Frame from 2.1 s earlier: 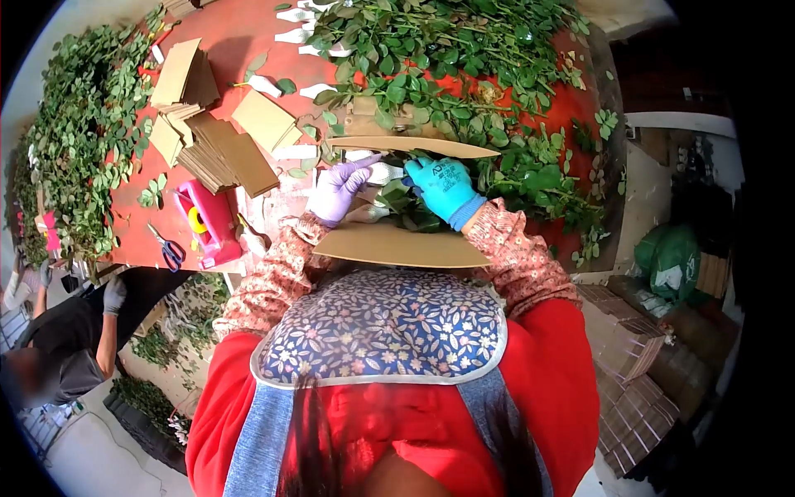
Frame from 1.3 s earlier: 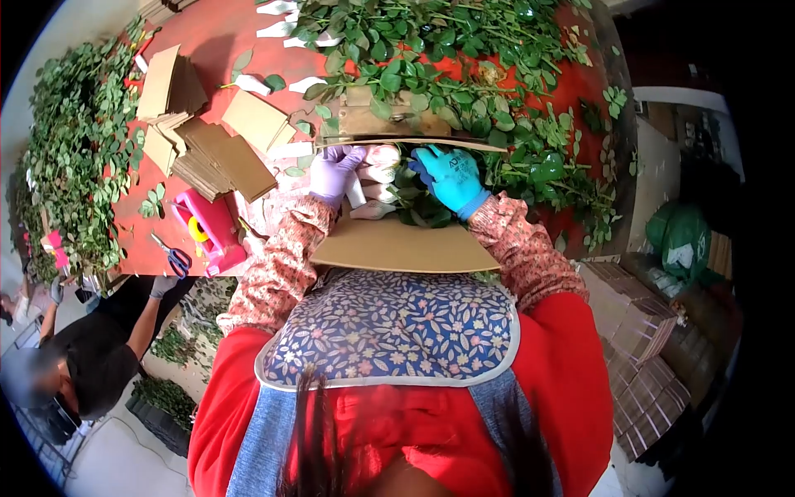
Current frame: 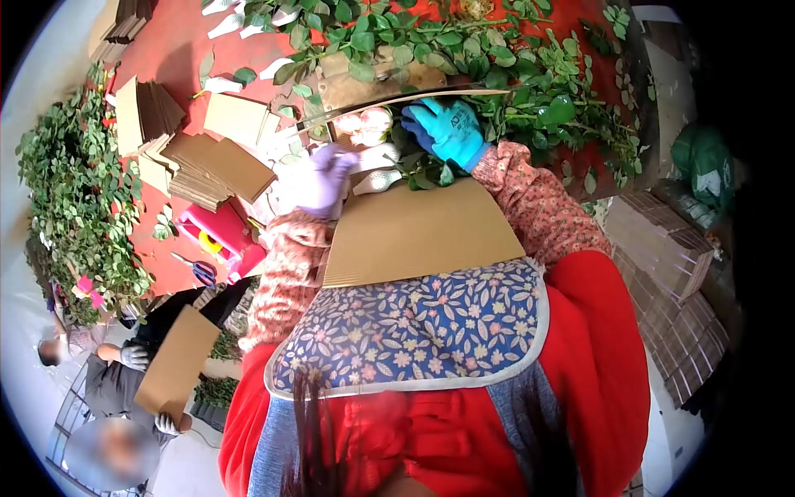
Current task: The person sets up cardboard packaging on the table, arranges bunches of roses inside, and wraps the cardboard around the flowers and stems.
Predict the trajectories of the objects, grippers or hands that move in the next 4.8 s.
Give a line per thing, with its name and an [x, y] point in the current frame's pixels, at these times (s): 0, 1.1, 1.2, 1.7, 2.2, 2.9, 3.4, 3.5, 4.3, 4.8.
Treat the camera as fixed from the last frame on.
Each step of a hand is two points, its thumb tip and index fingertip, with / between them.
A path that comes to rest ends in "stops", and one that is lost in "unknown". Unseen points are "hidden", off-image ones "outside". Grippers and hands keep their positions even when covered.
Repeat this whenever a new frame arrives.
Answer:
white foam net sleeves: [373, 166] [357, 186] [363, 183] [363, 186] [311, 276] hidden hidden hidden hidden hidden
left hand: [348, 155]/[347, 156] [339, 192]/[336, 190] [345, 190]/[344, 183] [349, 189]/[349, 185] [297, 287]/[292, 286] [331, 207]/[353, 187] [360, 202]/[375, 194] [362, 207]/[377, 198] [360, 190]/[378, 176] [364, 190]/[381, 172]
right hand: [416, 127]/[406, 110] [408, 129]/[402, 111] [411, 133]/[402, 112] [412, 179]/[420, 173] [417, 179]/[425, 171] [415, 179]/[422, 170] [405, 163]/[408, 144] [407, 167]/[408, 144] [402, 166]/[399, 154] [391, 147]/[399, 138]

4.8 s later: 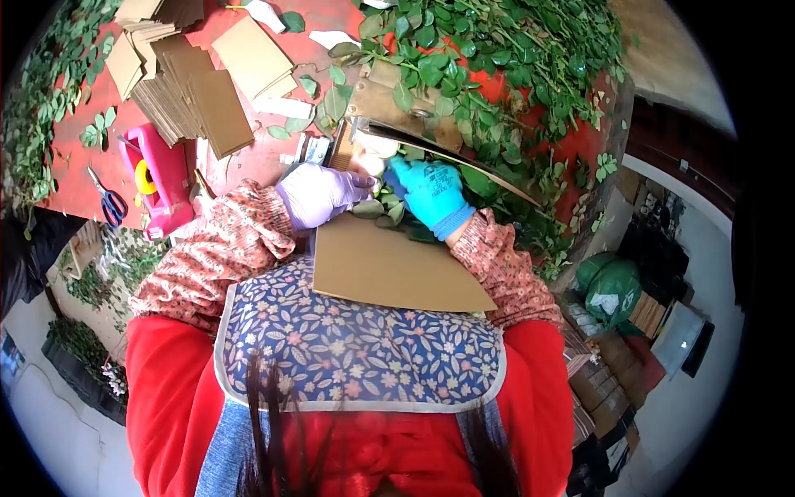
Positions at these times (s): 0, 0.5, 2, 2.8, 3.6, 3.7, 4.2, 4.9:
bunch of pale pink roses: [395, 176] [396, 176] [384, 205] [384, 203] [387, 211] [387, 213] [398, 206] [383, 201]
left hand: [346, 201]/[368, 192] [351, 198]/[372, 185] [342, 215]/[363, 204] [347, 214]/[371, 203] [358, 214]/[382, 203] [357, 208]/[383, 196] [353, 210]/[379, 187] [349, 212]/[369, 187]
right hand: [389, 175]/[398, 171] [390, 197]/[396, 188] [385, 172]/[384, 162] [379, 167]/[377, 150] [388, 176]/[384, 170] [388, 177]/[382, 168] [405, 211]/[410, 203] [390, 161]/[384, 136]

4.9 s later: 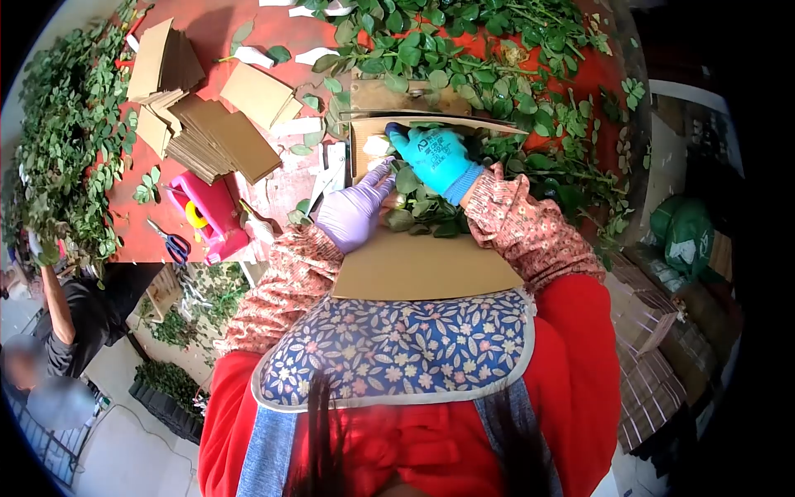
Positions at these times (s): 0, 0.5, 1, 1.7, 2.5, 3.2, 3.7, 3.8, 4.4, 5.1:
bunch of pale pink roses: [412, 189] [415, 193] [422, 205] [408, 182] [405, 169] [411, 166] [411, 164] [411, 165] [415, 168] [405, 168]
left hand: [379, 207]/[393, 179] [385, 186]/[394, 167] [393, 184]/[398, 175] [306, 178]/[324, 164] [374, 172]/[371, 154] [377, 158]/[378, 148] [375, 165]/[376, 160] [374, 170]/[373, 160] [378, 192]/[376, 180] [381, 194]/[390, 176]
right hand: [410, 149]/[396, 127] [412, 156]/[398, 136] [432, 182]/[421, 162] [420, 160]/[408, 132] [417, 170]/[421, 156] [426, 195]/[423, 186] [420, 191]/[420, 185] [421, 189]/[422, 184] [421, 188]/[425, 188] [423, 189]/[428, 190]

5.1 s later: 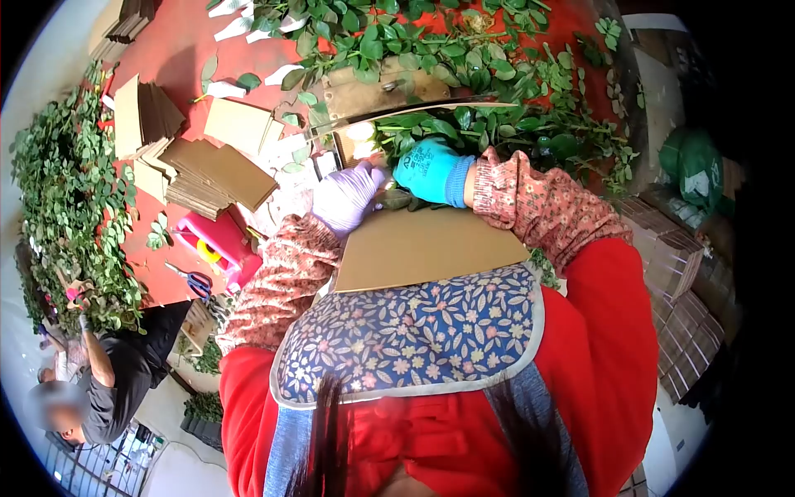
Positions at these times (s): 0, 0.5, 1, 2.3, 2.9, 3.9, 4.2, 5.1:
bunch of pale pink roses: [393, 162] [404, 172] [403, 165] [401, 147] [400, 159] [405, 160] [411, 137] [411, 137]
left hand: [376, 192]/[380, 173] [371, 189]/[382, 161] [374, 196]/[382, 155] [376, 198]/[387, 182] [377, 187]/[388, 161] [379, 172]/[381, 135] [338, 156]/[345, 125] [353, 230]/[350, 218]
right hand: [416, 178]/[421, 178] [407, 155]/[397, 135] [401, 147]/[385, 120] [394, 162]/[405, 150] [390, 150]/[394, 141] [432, 148]/[423, 133] [555, 223]/[548, 225] [568, 178]/[576, 176]

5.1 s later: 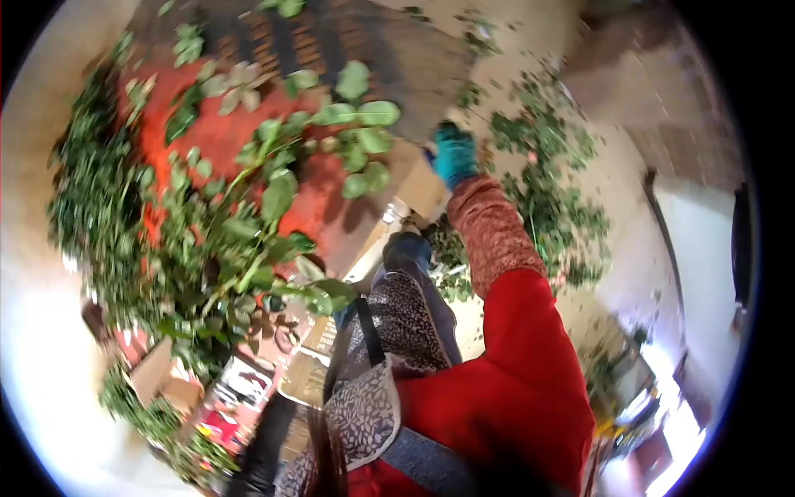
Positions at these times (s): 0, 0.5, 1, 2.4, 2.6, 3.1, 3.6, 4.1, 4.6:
large corrugated cardboard sheet: [422, 186] [503, 274] [132, 338] [178, 333] [180, 332] [190, 323] [176, 345] [184, 337] [182, 333]
small cardboard piece: hidden hidden [183, 418] [183, 418] [160, 406] [188, 405] [198, 389] [201, 386] [207, 385]
left hand: [258, 383]/[257, 373] [282, 408]/[284, 401] [194, 412]/[193, 396] [175, 351]/[156, 364] [172, 356]/[157, 373] [199, 394]/[197, 380] [210, 359]/[209, 355] [217, 370]/[215, 366] [229, 367]/[223, 363]
right hand: [429, 149]/[439, 135] [446, 175]/[453, 155] [180, 362]/[174, 349] [225, 366]/[198, 361] [225, 365]/[198, 360] [229, 354]/[208, 348] [216, 372]/[197, 360] [223, 364]/[202, 354] [227, 359]/[204, 352]

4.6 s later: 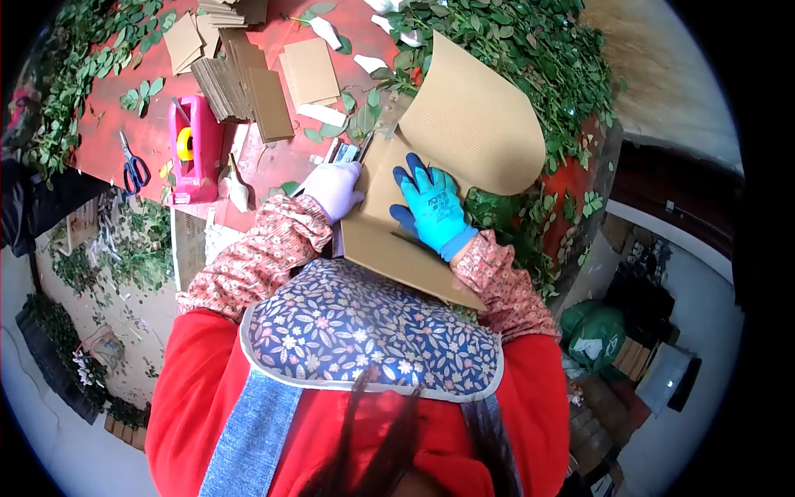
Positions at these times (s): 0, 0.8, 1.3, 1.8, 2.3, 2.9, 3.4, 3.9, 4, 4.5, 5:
large corrugated cardboard sheet: [447, 159] [442, 161] [431, 153] [447, 169] [437, 178] [428, 177] [443, 177] [445, 183] [448, 182] [447, 179] [446, 172]
small cardboard piece: [383, 193] [395, 186] [431, 207] [449, 201] [426, 205] [412, 207] [411, 208] [409, 209] [413, 207] [418, 198] [422, 186]
bunch of roses in white net sleeves: hidden hidden [491, 87] [491, 87] [491, 87] [430, 70] outside outside [527, 4] [721, 157] [420, 229]
left hand: [360, 195]/[352, 179] [363, 192]/[365, 181] [390, 196]/[407, 161] [394, 198]/[420, 165] [383, 207]/[397, 172] [375, 203]/[383, 176] [381, 211]/[386, 179] [378, 212]/[383, 181] [382, 210]/[390, 179] [377, 194]/[404, 181] [370, 189]/[399, 181]
right hand: [399, 208]/[399, 171] [401, 207]/[401, 170] [405, 216]/[410, 187] [458, 151]/[426, 154] [462, 154]/[457, 154] [424, 89]/[424, 83] [520, 0]/outside [513, 40]/[522, 33] [528, 45]/[536, 38] [659, 158]/[656, 147] [434, 245]/[430, 243]

